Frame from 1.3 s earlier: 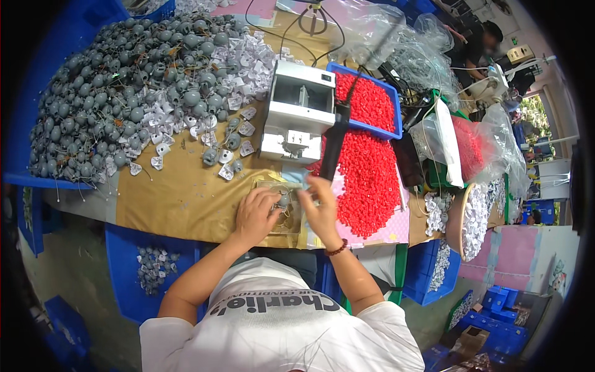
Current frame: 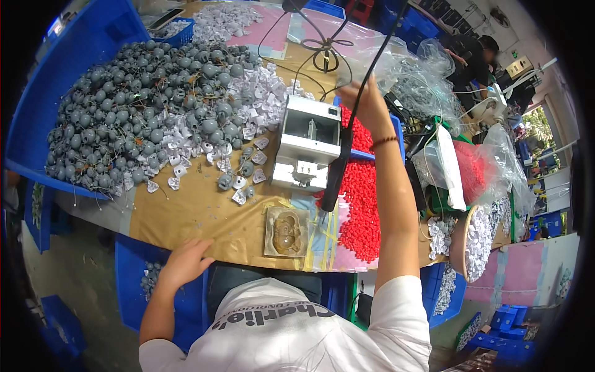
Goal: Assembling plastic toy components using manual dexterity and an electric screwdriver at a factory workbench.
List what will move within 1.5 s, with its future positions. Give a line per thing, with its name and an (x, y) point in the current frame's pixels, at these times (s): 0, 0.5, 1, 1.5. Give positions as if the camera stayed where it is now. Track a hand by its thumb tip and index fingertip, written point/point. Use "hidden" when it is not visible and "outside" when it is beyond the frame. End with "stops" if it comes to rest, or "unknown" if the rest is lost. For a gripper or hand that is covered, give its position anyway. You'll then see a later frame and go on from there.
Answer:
small white plastic plate: (239, 197) (239, 197) (243, 222) (288, 230)
left hand: (210, 264)/(210, 245) (234, 223)/(238, 205) (243, 227)/(240, 216) (287, 239)/(288, 223)
right hand: (376, 75)/(349, 79) (393, 120)/(385, 116) (339, 201)/(339, 197) (338, 203)/(339, 198)

